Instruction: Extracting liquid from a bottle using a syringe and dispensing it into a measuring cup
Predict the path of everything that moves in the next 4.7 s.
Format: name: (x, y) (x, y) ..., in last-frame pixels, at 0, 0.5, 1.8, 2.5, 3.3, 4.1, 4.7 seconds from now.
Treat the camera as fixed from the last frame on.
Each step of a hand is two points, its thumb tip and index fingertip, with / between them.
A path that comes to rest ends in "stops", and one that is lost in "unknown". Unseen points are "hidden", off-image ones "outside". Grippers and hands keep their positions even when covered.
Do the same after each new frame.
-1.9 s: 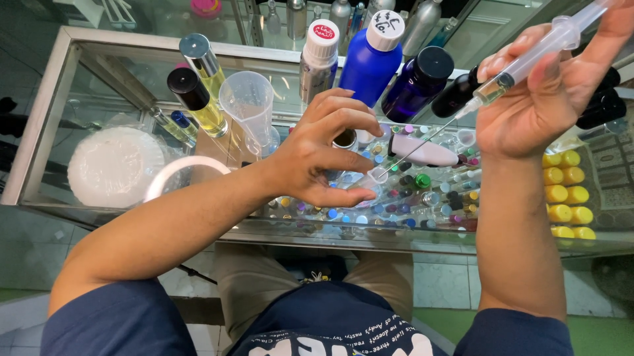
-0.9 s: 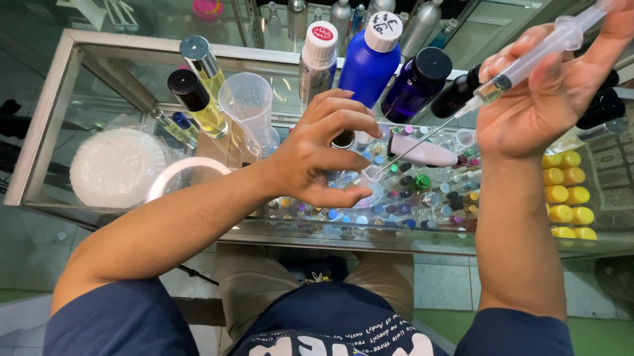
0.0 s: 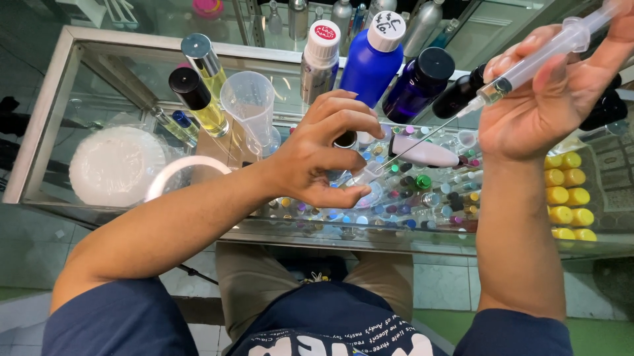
plastic syringe with long needle: (533, 63) (534, 63) (530, 66) (525, 68) (578, 79) (460, 144) (378, 189)
left hand: (371, 188)/(349, 175) (371, 187)/(348, 174) (372, 187)/(351, 173) (371, 186)/(351, 171) (378, 191)/(367, 170) (372, 191)/(369, 169) (374, 190)/(370, 165)
right hand: (575, 52)/(597, 18) (579, 53)/(595, 22) (586, 55)/(589, 29) (589, 60)/(585, 37) (628, 74)/(599, 53) (381, 174)/(384, 147) (386, 189)/(393, 168)

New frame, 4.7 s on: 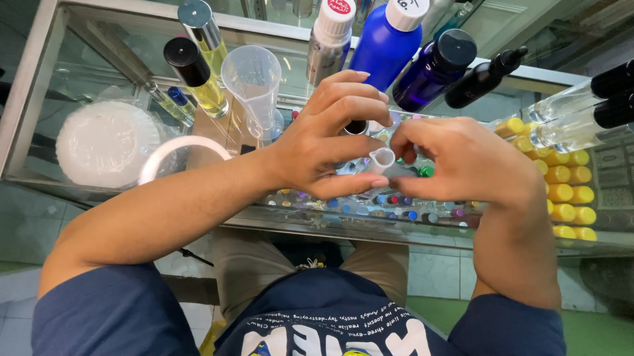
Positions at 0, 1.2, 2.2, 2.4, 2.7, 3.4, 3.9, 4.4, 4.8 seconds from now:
narrow plastic graduated cylinder: (372, 168) (426, 111) (407, 98) (398, 101) (398, 96) (402, 95) stops
clear conical measuring cup: (256, 87) (256, 87) (308, 111) (309, 121) (315, 122) stops
left hand: (385, 182)/(381, 155) (291, 99)/(253, 60) (318, 139)/(287, 89) (316, 147)/(292, 102) (318, 151)/(298, 105) stops
right hand: (393, 180)/(401, 158) (403, 128)/(408, 110) (392, 102)/(403, 73) (387, 104)/(407, 90) (404, 98)/(400, 84) (409, 81)/(400, 82) stops

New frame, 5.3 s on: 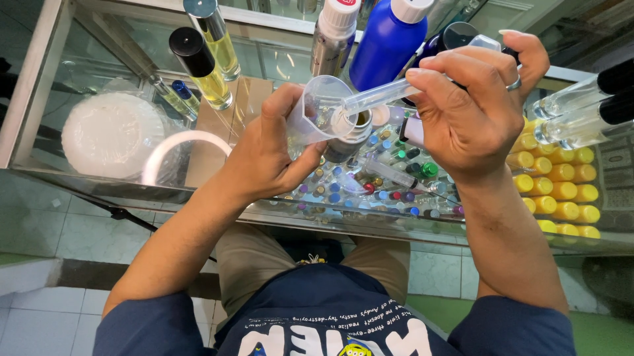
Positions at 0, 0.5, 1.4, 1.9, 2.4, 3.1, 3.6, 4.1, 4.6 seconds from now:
narrow plastic graduated cylinder: (409, 86) (420, 85) (399, 102) (464, 74) (485, 87) stops
clear conical measuring cup: (320, 114) (321, 115) (319, 116) (297, 108) (285, 94) (273, 92) (269, 87) (268, 93) (268, 93)
small translucent bottle plug: hidden hidden hidden (396, 116) (396, 116) (396, 116) (396, 117) (397, 118) (413, 99)
left hand: (319, 146)/(302, 95) (318, 146)/(304, 98) (315, 147)/(301, 98) (309, 132)/(285, 79) (301, 118)/(274, 66) (299, 108)/(252, 55) (292, 105)/(235, 51) (301, 107)/(239, 55) (309, 131)/(249, 82)
right hand: (418, 71)/(409, 74) (417, 85)/(418, 75) (386, 110)/(395, 88) (442, 95)/(490, 21) (475, 98)/(500, 49) (467, 82)/(499, 59) (386, 131)/(397, 112) (393, 119)/(403, 111) (412, 101)/(415, 87)

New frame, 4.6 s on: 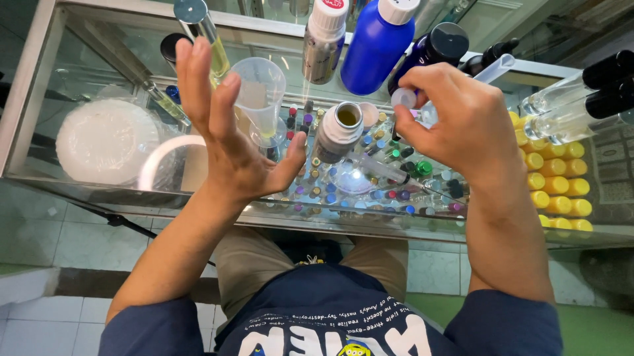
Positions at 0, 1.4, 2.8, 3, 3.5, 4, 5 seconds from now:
small translucent bottle plug: (403, 99) (353, 109) (350, 112) (348, 112) (350, 111) (348, 111) (357, 118)
left hand: (301, 133)/(239, 86) (352, 148)/(345, 112) (354, 148)/(352, 122) (354, 148)/(351, 120) (354, 147)/(350, 120) (353, 147)/(350, 120) (358, 153)/(331, 108)
right hand: (402, 100)/(404, 87) (354, 110)/(347, 90) (347, 100)/(343, 113) (346, 99)/(344, 114) (346, 99)/(344, 114) (346, 100)/(344, 114) (375, 137)/(376, 121)

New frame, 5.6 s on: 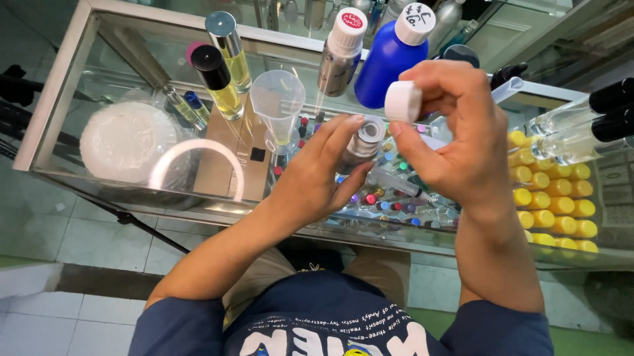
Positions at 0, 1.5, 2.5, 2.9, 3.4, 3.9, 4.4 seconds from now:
white screw cap: (402, 102) (367, 130) (366, 131) (366, 130) (366, 130) (364, 130) (362, 133)
right hand: (394, 121)/(415, 89) (355, 141)/(367, 123) (360, 145)/(369, 131) (364, 144)/(369, 126) (372, 141)/(374, 121) (351, 146)/(365, 121) (361, 142)/(356, 122)

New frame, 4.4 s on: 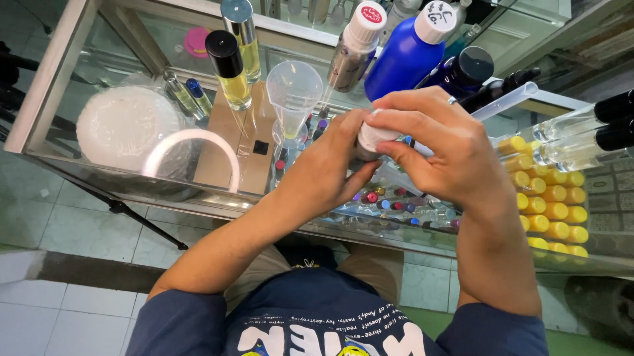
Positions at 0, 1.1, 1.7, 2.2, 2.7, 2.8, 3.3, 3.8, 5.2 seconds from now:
silver aluminium bottle: (366, 149) (367, 150) (366, 132) (319, 65) (297, 38) (297, 37) (299, 33) (304, 37) (304, 37)
white screw cap: (379, 131) (381, 130) (380, 111) (327, 48) (303, 13) (302, 11) (304, 6) (306, 14) (306, 14)
silver bottle with red-labelled white cap: (356, 48) (356, 48) (356, 48) (356, 48) (356, 48) (356, 48) (356, 48) (336, 62) (383, 107)
left hand: (376, 163)/(373, 114) (378, 165)/(371, 115) (371, 189)/(349, 125) (309, 133)/(280, 114) (302, 122)/(256, 84) (303, 124)/(258, 85) (297, 128)/(266, 91) (298, 127)/(268, 94) (312, 128)/(247, 94)
right hand: (377, 140)/(374, 119) (372, 142)/(383, 112) (369, 145)/(383, 103) (330, 87)/(326, 45) (301, 53)/(303, 18) (303, 53)/(303, 16) (302, 55)/(310, 5) (352, 33)/(354, 0) (508, 104)/(531, 83)

